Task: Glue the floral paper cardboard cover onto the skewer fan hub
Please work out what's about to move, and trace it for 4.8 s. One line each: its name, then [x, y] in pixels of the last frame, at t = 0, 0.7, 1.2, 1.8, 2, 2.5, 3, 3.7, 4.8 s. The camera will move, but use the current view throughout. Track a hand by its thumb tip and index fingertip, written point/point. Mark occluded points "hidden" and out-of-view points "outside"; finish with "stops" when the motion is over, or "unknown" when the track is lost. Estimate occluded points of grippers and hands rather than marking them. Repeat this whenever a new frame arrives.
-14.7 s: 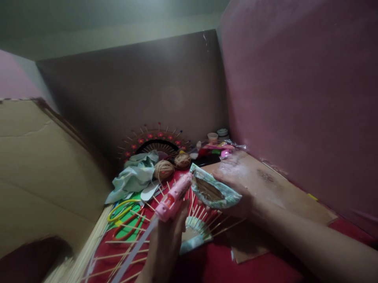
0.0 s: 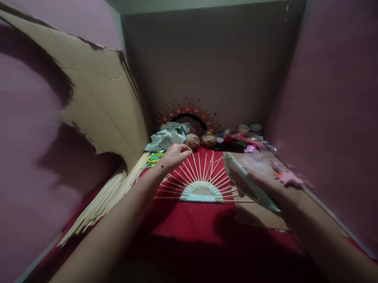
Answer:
floral semicircular cardboard cover: [249, 183] [196, 189] [196, 191] [197, 192] [197, 192] [204, 190] stops
left hand: [194, 151]/[192, 154] [181, 152]/[184, 155] [182, 155]/[185, 156] [183, 155]/[186, 157] [183, 156]/[186, 157] [195, 200]/[200, 181] [197, 196]/[202, 178] [195, 199]/[200, 184] [200, 193]/[201, 185]
right hand: [244, 172]/[231, 176] [198, 199]/[194, 177] [198, 201]/[193, 179] [199, 200]/[194, 177] [198, 201]/[194, 179] [222, 202]/[212, 181] [222, 201]/[211, 189] [221, 200]/[213, 190] [220, 196]/[217, 196]

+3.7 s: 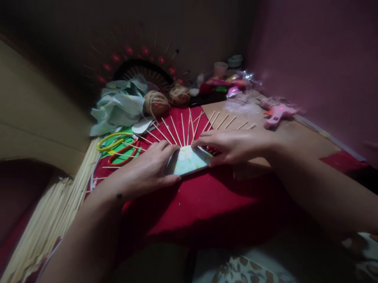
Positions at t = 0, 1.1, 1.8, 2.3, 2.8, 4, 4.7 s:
floral semicircular cardboard cover: [189, 160] [190, 162] [186, 163] [185, 165] [187, 162] hidden [181, 161]
left hand: [179, 176]/[181, 155] [182, 167]/[182, 155] [170, 165]/[176, 154] [172, 170]/[175, 168] [175, 170]/[172, 170] unknown
right hand: [211, 165]/[198, 157] [209, 160]/[206, 162] [200, 151]/[198, 159] [191, 158]/[183, 166] [194, 152]/[184, 156] unknown

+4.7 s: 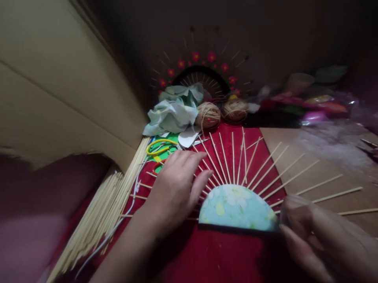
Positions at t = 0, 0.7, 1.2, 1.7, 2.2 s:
floral semicircular cardboard cover: [236, 209] [234, 216] [231, 210] [230, 211] [236, 223]
left hand: [210, 171]/[210, 156] [197, 201]/[204, 199] [200, 205]/[208, 205] [200, 206]/[201, 210] [177, 273]/outside
right hand: [279, 224]/[294, 243] [271, 216]/[275, 229] [254, 214]/[253, 226] [253, 217]/[254, 226] [285, 208]/[279, 212]

